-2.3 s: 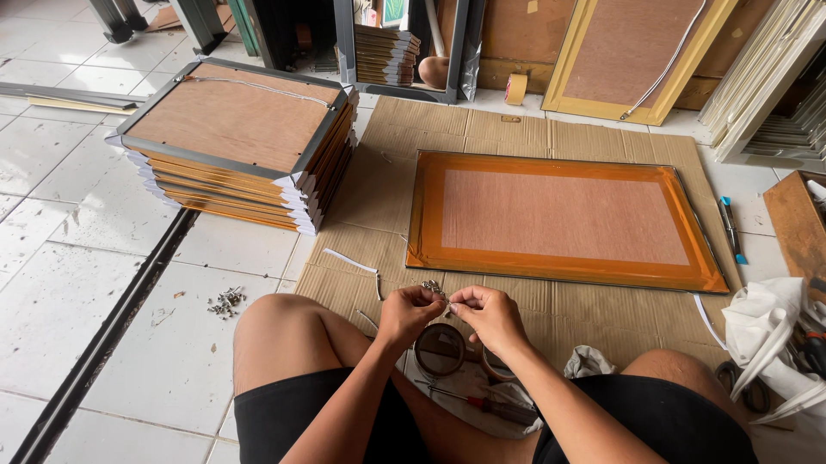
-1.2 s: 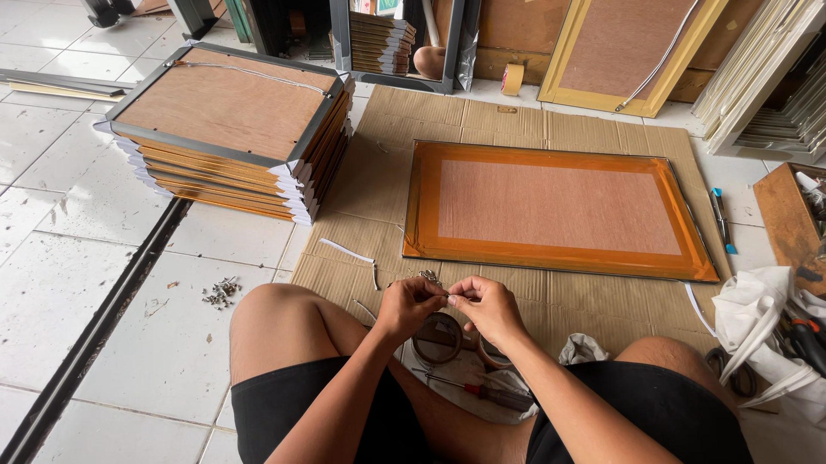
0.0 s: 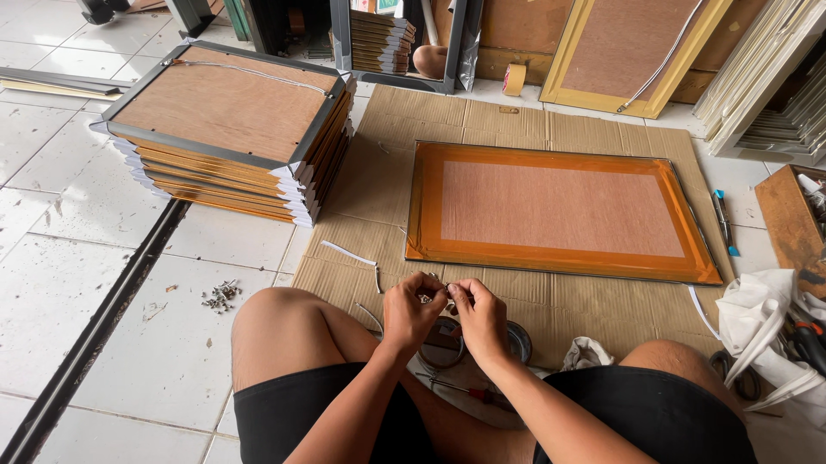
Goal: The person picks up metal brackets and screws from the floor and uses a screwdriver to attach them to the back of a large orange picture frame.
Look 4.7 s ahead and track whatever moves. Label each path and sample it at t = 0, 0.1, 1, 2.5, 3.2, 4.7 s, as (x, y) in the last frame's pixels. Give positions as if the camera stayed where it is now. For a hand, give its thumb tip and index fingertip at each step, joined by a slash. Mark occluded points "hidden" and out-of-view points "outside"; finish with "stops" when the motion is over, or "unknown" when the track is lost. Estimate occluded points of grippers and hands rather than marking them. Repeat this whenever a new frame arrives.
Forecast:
red-collared screwdriver: (483, 394) (483, 394) (483, 394) (483, 394) (483, 394) (544, 251)
small metal hanger bracket with screw: (447, 294) (448, 295) (432, 296) (446, 295) (449, 298) (504, 253)
left hand: (443, 294)/(444, 291) (442, 294)/(443, 293) (443, 293)/(438, 295) (443, 297)/(443, 294) (448, 301)/(447, 298) (503, 257)/(501, 256)
right hand: (454, 286)/(450, 291) (454, 285)/(449, 293) (450, 288)/(444, 289) (457, 285)/(459, 293) (458, 294)/(459, 303) (560, 273)/(559, 249)

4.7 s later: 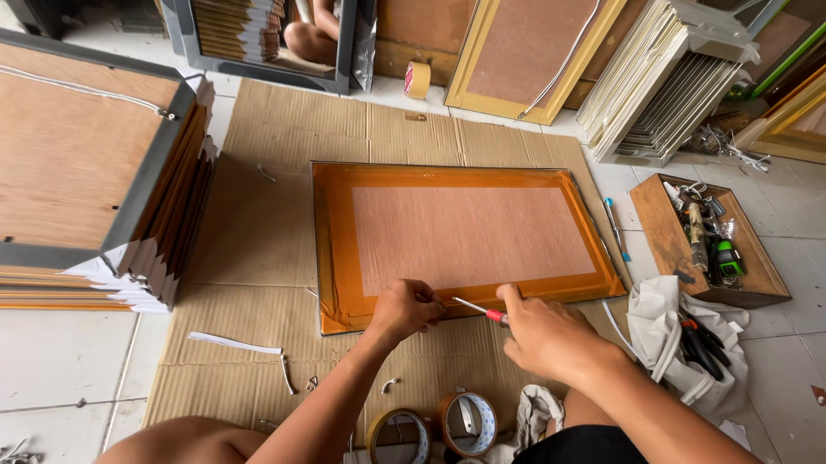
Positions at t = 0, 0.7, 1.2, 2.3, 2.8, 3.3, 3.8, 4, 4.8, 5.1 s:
red-collared screwdriver: (497, 316) (468, 322) (462, 315) (459, 303) (458, 302) (463, 297) (461, 300) stops
left hand: (439, 310)/(437, 309) (423, 319)/(427, 320) (425, 318)/(430, 316) (431, 313)/(440, 307) stops
right hand: (516, 338)/(507, 304) (494, 342)/(471, 318) (496, 330)/(464, 315) (482, 300)/(466, 313) (477, 306)/(469, 308) (488, 300)/(477, 299) (484, 302)/(472, 301) (465, 293)/(486, 292) (478, 309)/(470, 302) (504, 312)/(467, 311)

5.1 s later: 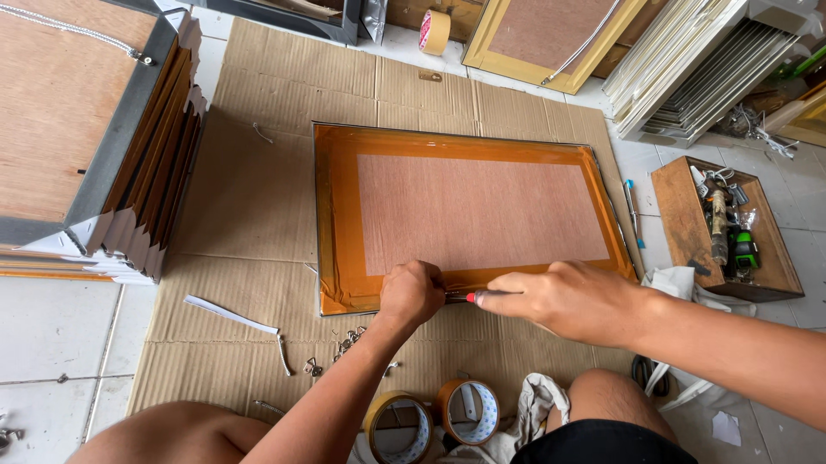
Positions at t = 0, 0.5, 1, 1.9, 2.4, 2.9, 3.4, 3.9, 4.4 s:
right hand: (521, 306)/(480, 302) (504, 292)/(488, 274) (502, 288)/(483, 278) (494, 283)/(494, 283) (493, 287)/(493, 285) (488, 289)/(493, 288) (487, 287)/(491, 287) (487, 291)/(490, 284) (515, 293)/(495, 291)

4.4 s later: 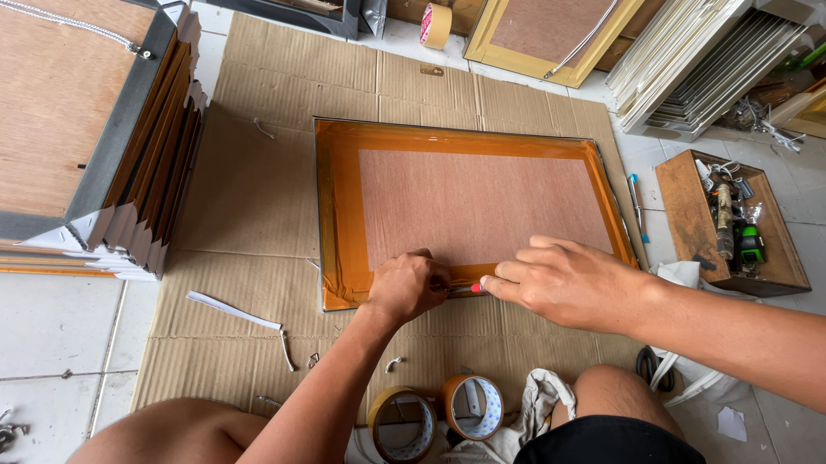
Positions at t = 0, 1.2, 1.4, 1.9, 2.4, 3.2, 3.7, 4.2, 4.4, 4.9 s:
red-collared screwdriver: (478, 287) (487, 277) (481, 284) (478, 288) (477, 285) (489, 277) (486, 273) (484, 278) (469, 281) (475, 285)
right hand: (520, 287)/(500, 286) (498, 271)/(502, 262) (533, 286)/(491, 290) (524, 293)/(485, 289) (513, 279)/(488, 285) (503, 293)/(484, 248) (515, 289)/(480, 237) (520, 301)/(471, 252) (491, 285)/(454, 270) (504, 291)/(463, 272)

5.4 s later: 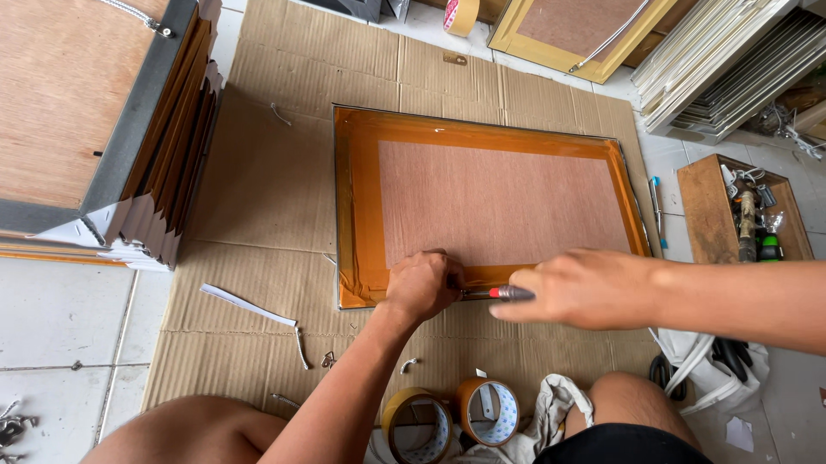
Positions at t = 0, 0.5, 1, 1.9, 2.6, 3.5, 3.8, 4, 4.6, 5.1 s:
large orange picture frame: (494, 204) (494, 204) (494, 204) (494, 204) (494, 204) (515, 211) (515, 195) (488, 185) (499, 185) (495, 184)
red-collared screwdriver: (501, 293) (502, 289) (503, 281) (497, 268) (536, 370) (604, 406) stops
small metal hanger bracket with screw: hidden hidden hidden (465, 293) (612, 241) stops
left hand: (451, 291)/(455, 293) (453, 291)/(458, 293) (453, 288)/(458, 292) (455, 295)/(460, 291) (432, 311)/(421, 268) (404, 194)/(382, 207) (458, 199)/(452, 208) (498, 285)/(485, 268) (569, 325)/(562, 335) (538, 323)/(535, 326)
right hand: (545, 296)/(509, 307) (546, 299)/(506, 308) (552, 286)/(519, 292) (501, 282)/(475, 265) (535, 373)/(532, 360) (536, 278)/(584, 272) (593, 253)/(576, 263) (589, 215)/(576, 231) (601, 193)/(585, 195) (580, 262)/(585, 251)

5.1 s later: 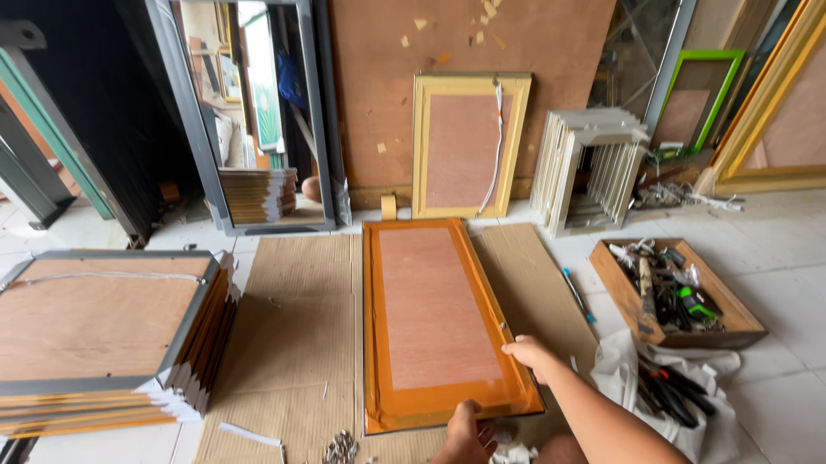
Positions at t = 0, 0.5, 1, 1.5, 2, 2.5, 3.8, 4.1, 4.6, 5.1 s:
large orange picture frame: (434, 307) (431, 306) (432, 307) (431, 271) (431, 308) (433, 312) (431, 325) stops
red-collared screwdriver: (465, 433) (465, 433) (465, 433) (465, 433) (411, 420) (360, 407) (370, 443) (367, 436) stops
left hand: (477, 406)/(482, 411) outside/(485, 422) (473, 435)/(473, 420) (459, 380)/(471, 339) outside/(483, 451) (350, 425)/(352, 442) (354, 455)/(352, 453) (363, 437)/(364, 435) (366, 442)/(367, 451) (364, 448)/(362, 445)
right hand: (503, 348)/(515, 339) (510, 348)/(517, 340) (513, 338)/(512, 331) (517, 274)/(515, 274) (510, 327)/(505, 327) (510, 352)/(512, 348) (382, 449)/(388, 447) (369, 441)/(373, 444) (371, 444)/(368, 436) (369, 446)/(371, 437)

